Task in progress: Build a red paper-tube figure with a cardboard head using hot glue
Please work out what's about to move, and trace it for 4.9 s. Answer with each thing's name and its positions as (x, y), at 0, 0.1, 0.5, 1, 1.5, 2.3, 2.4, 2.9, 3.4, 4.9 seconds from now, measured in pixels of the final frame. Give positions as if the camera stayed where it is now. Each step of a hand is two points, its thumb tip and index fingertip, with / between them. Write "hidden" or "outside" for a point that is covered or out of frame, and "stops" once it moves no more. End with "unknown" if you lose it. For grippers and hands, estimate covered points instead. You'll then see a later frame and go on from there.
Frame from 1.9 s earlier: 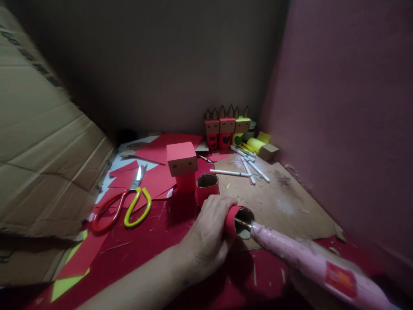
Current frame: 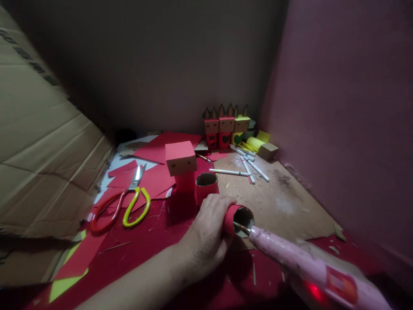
pink hot glue gun: hidden (313, 268) (311, 263) (313, 268) (309, 259) (309, 258) (309, 258) (311, 263) (311, 256) (309, 247)

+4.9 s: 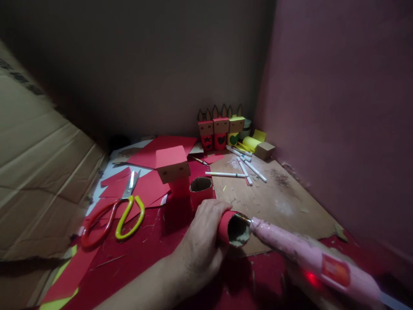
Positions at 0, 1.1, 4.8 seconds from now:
pink hot glue gun: (308, 256) (312, 257) (281, 197)
red paper-covered tube: (228, 226) (229, 227) (122, 184)
left hand: (228, 233)/(235, 214) (227, 234)/(236, 214) (147, 186)/(132, 171)
right hand: (293, 258)/(271, 237) (299, 261)/(269, 236) (272, 185)/(275, 193)

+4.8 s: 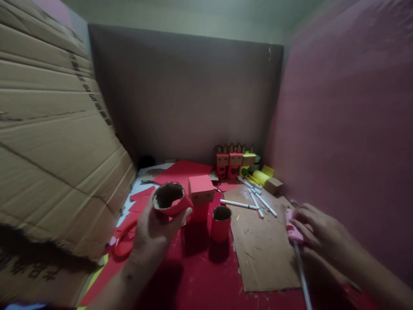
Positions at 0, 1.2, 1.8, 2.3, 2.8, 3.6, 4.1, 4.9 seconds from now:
pink hot glue gun: (294, 231) hidden (320, 246) stops
red paper-covered tube: (173, 201) (161, 200) (186, 214) (205, 241) (226, 246) (230, 242) (226, 245) (228, 205)
red tube figure with cardboard box head: (201, 196) (238, 171) (255, 202) (255, 212) (259, 211) (257, 212) stops
left hand: (190, 205)/(178, 192) (173, 202)/(165, 189) (197, 223)/(194, 200) (211, 247)/(220, 221) (228, 232)/(246, 240) (230, 224)/(248, 248) (227, 224)/(245, 247) (203, 193)/(212, 184)
right hand: (284, 218)/(287, 227) (248, 153)/(239, 150) (264, 177)/(249, 179) (267, 190)/(255, 187) (276, 193)/(259, 188) (272, 199)/(256, 193) (265, 215)/(252, 181) (262, 191)/(248, 182)

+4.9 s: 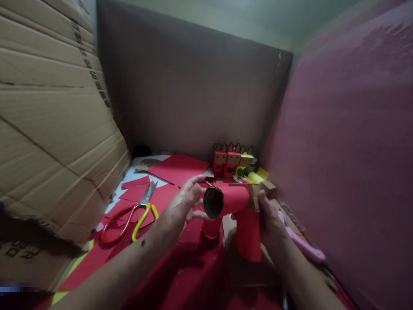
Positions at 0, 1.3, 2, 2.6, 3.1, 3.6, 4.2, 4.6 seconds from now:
red paper-covered tube: (226, 200) (237, 205) (217, 221) (220, 224) (227, 214) (236, 189) (195, 191) (188, 204)
red paper-covered tube: (212, 226) (212, 226) hidden hidden hidden (215, 223) (171, 228) (172, 226)
red tube figure with cardboard box head: (250, 214) (251, 215) (252, 218) (257, 221) (261, 222) (266, 204) (226, 205) (219, 211)
left hand: (203, 186)/(210, 179) (240, 231)/(229, 171) (207, 222)/(203, 205) (211, 223)/(205, 207) (218, 225)/(220, 199) (219, 232)/(207, 190) (182, 239)/(182, 220) (184, 240)/(177, 215)
right hand: (259, 191)/(245, 181) (259, 191)/(244, 183) (260, 222)/(254, 212) (262, 233)/(256, 200) (265, 223)/(262, 189) (269, 206)/(270, 188) (225, 209)/(231, 189) (217, 217)/(222, 192)

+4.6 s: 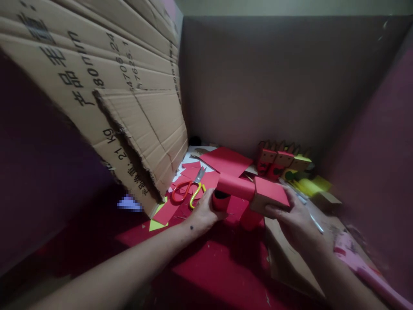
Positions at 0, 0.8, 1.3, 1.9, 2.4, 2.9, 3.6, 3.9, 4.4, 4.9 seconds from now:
red paper-covered tube: (236, 187) (239, 184) (246, 180) (249, 180) (258, 175) (262, 173) (266, 172) (268, 171) (249, 183) (239, 189)
red paper-covered tube: (221, 201) (223, 203) (227, 200) (225, 194) (233, 191) (231, 213) (243, 202) (243, 200) (227, 202) (226, 204)
red tube figure with cardboard box head: (267, 201) (268, 201) (271, 200) (275, 202) (283, 197) (288, 197) (290, 195) (292, 196) (280, 200) (272, 203)
left hand: (229, 216)/(223, 195) (225, 210)/(219, 185) (236, 206)/(220, 184) (235, 207)/(215, 183) (244, 198)/(230, 176) (234, 214)/(238, 206) (240, 203)/(249, 199) (239, 203)/(246, 193) (232, 212)/(233, 198) unknown
right hand: (266, 205)/(272, 185) (266, 203)/(275, 185) (271, 201)/(280, 189) (276, 203)/(283, 190) (286, 199)/(293, 187) (290, 198)/(297, 187) (293, 196)/(301, 186) (295, 196)/(303, 186) (277, 206)/(287, 187) (267, 209)/(280, 187)

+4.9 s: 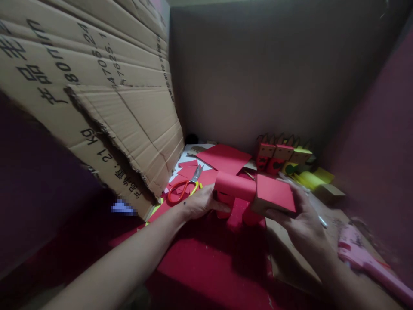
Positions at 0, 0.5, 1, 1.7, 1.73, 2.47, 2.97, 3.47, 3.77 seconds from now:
red paper-covered tube: (236, 187) (234, 187) (233, 187) (222, 184) (221, 185) (223, 187) (223, 185) (225, 186) (229, 187)
red tube figure with cardboard box head: (271, 200) (268, 199) (267, 196) (237, 215) (237, 215) (237, 215) (238, 212) (242, 212) (246, 211)
right hand: (266, 206)/(279, 183) (264, 206)/(273, 180) (268, 206)/(280, 168) (227, 192)/(220, 173) (227, 192)/(220, 173) (230, 204)/(219, 173) (236, 203)/(226, 176) (238, 202)/(228, 179) (244, 202)/(235, 168)

